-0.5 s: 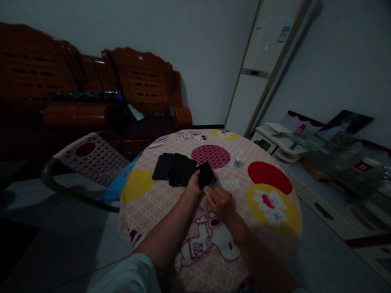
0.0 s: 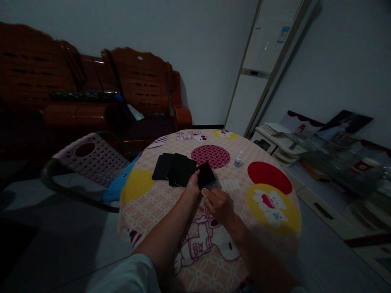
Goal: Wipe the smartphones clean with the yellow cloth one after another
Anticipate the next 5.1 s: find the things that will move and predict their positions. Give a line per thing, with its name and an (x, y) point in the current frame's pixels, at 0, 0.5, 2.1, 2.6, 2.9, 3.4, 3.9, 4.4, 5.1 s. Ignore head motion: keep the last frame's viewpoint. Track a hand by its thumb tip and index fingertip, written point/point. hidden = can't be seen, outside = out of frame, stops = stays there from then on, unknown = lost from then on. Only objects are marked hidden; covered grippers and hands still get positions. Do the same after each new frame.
black smartphone: (205, 175) (205, 175) (241, 185) stops
grey-backed smartphone with white sticker: (187, 171) (187, 171) (187, 171) (189, 172) (190, 172) (199, 175) (201, 177) (207, 171) (210, 171)
yellow cloth: (204, 192) (210, 188) (222, 185) (217, 189) (219, 187) (221, 186) stops
right hand: (208, 196)/(203, 193) (214, 192)/(208, 188) (226, 186)/(220, 180) (218, 182)/(214, 180) (222, 179)/(219, 176) (223, 180)/(220, 177) stops

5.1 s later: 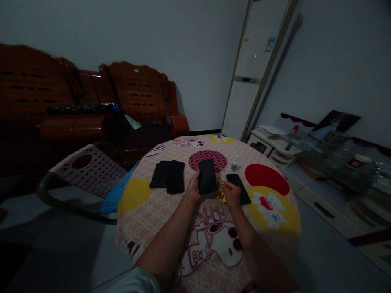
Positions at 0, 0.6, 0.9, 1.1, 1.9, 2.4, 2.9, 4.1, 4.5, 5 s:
grey-backed smartphone with white sticker: (208, 176) (210, 181) (211, 183) (213, 185) (215, 190) (216, 197) (217, 195) (213, 191) (214, 196) (214, 198)
yellow cloth: (221, 192) (218, 190) (213, 193) (215, 191) (215, 191) (222, 186) (230, 184) (219, 190) (225, 187) (222, 186)
left hand: (200, 168)/(213, 171) (202, 169)/(216, 175) (203, 169)/(217, 177) (206, 170)/(218, 179) (210, 173)/(222, 182) (217, 176)/(225, 190) (217, 177)/(228, 192) (212, 175)/(219, 184) (215, 177)/(225, 192) (215, 176)/(224, 192)
right hand: (222, 186)/(219, 183) (221, 187)/(216, 185) (216, 192)/(210, 189) (218, 190)/(213, 186) (217, 190)/(212, 187) (225, 184)/(220, 180) (233, 181)/(230, 177) (222, 188)/(217, 185) (228, 184)/(224, 180) (225, 185)/(220, 181)

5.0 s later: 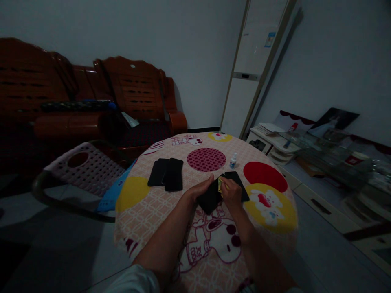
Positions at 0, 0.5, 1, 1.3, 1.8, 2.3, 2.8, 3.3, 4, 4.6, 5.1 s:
grey-backed smartphone with white sticker: (211, 195) (212, 193) (212, 191) (212, 191) (211, 187) (204, 180) (203, 181) (207, 189) (208, 188) (210, 194) (212, 188)
yellow cloth: (220, 184) (215, 189) (209, 195) (208, 194) (199, 198) (206, 196) (208, 194) (221, 185) (215, 189) (215, 188) (201, 198)
right hand: (223, 182)/(219, 179) (218, 186)/(213, 183) (212, 190)/(206, 187) (211, 190)/(205, 187) (202, 198)/(197, 197) (208, 195)/(202, 193) (211, 192)/(205, 190) (224, 183)/(219, 181) (217, 187)/(212, 184) (218, 185)/(213, 182) (205, 197)/(199, 196)

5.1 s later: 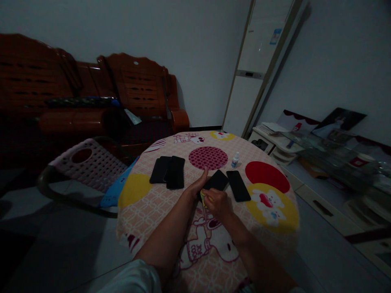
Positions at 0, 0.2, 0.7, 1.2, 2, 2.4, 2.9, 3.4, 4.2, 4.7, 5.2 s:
grey-backed smartphone with white sticker: (214, 186) (213, 187) (212, 189) (209, 183) (209, 187) (208, 187) (205, 179) (207, 183) (208, 179) (207, 179) (211, 184)
yellow cloth: (203, 196) (205, 196) (229, 185) (224, 187) (225, 185) (224, 187) (211, 195) (217, 190) (227, 185) (224, 187) (215, 189)
left hand: (208, 167)/(220, 183) (207, 167)/(219, 181) (218, 179)/(220, 184) (215, 175)/(216, 180) (217, 181)/(219, 185) (217, 180)/(218, 184) (211, 173)/(210, 180) (213, 175)/(213, 181) (209, 169)/(217, 178) (207, 167)/(219, 176) (211, 171)/(220, 177)
right hand: (206, 196)/(201, 194) (208, 193)/(203, 191) (233, 179)/(229, 176) (228, 181)/(223, 176) (228, 180)/(224, 175) (227, 181)/(223, 176) (214, 189)/(208, 185) (219, 185)/(214, 181) (231, 179)/(228, 175) (227, 181)/(223, 177) (218, 185)/(213, 181)

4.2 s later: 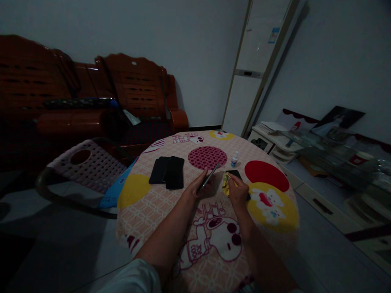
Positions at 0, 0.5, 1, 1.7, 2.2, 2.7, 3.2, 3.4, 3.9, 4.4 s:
grey-backed smartphone with white sticker: (207, 179) (206, 179) (211, 183) (214, 188) (215, 191) (214, 192) (212, 188) (213, 190) (211, 186) (210, 183)
yellow cloth: (226, 185) (224, 187) (214, 188) (216, 187) (229, 183) (230, 183) (227, 185) (229, 184) (228, 184) (224, 185)
left hand: (209, 168)/(217, 177) (206, 167)/(218, 176) (210, 171)/(219, 176) (216, 173)/(220, 185) (223, 183)/(229, 182) (221, 184)/(229, 181) (216, 179)/(224, 178) (219, 182)/(226, 179) (213, 175)/(225, 178) (209, 171)/(223, 177)
right hand: (230, 179)/(228, 174) (227, 180)/(223, 176) (218, 185)/(212, 181) (219, 184)/(213, 181) (231, 179)/(227, 174) (233, 178)/(229, 173) (231, 179)/(228, 175) (232, 179)/(229, 175) (231, 179)/(227, 175) (227, 181)/(222, 177)

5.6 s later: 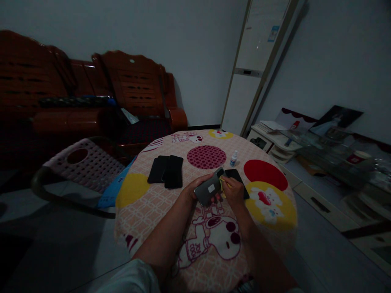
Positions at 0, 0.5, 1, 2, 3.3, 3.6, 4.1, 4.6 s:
yellow cloth: (222, 186) (228, 188) (229, 188) (219, 184) (220, 187) (222, 188) (215, 188) (213, 189)
left hand: (211, 175)/(220, 189) (216, 179)/(224, 182) (220, 184)/(224, 181) (217, 181)/(222, 181) (214, 176)/(223, 187) (213, 175)/(222, 189) (211, 174)/(219, 190) (207, 170)/(218, 179)
right hand: (225, 181)/(219, 178) (228, 178)/(226, 176) (229, 178)/(227, 176) (220, 185)/(214, 181) (224, 180)/(218, 177) (224, 181)/(219, 177) (218, 184)/(212, 181) (216, 187)/(210, 186)

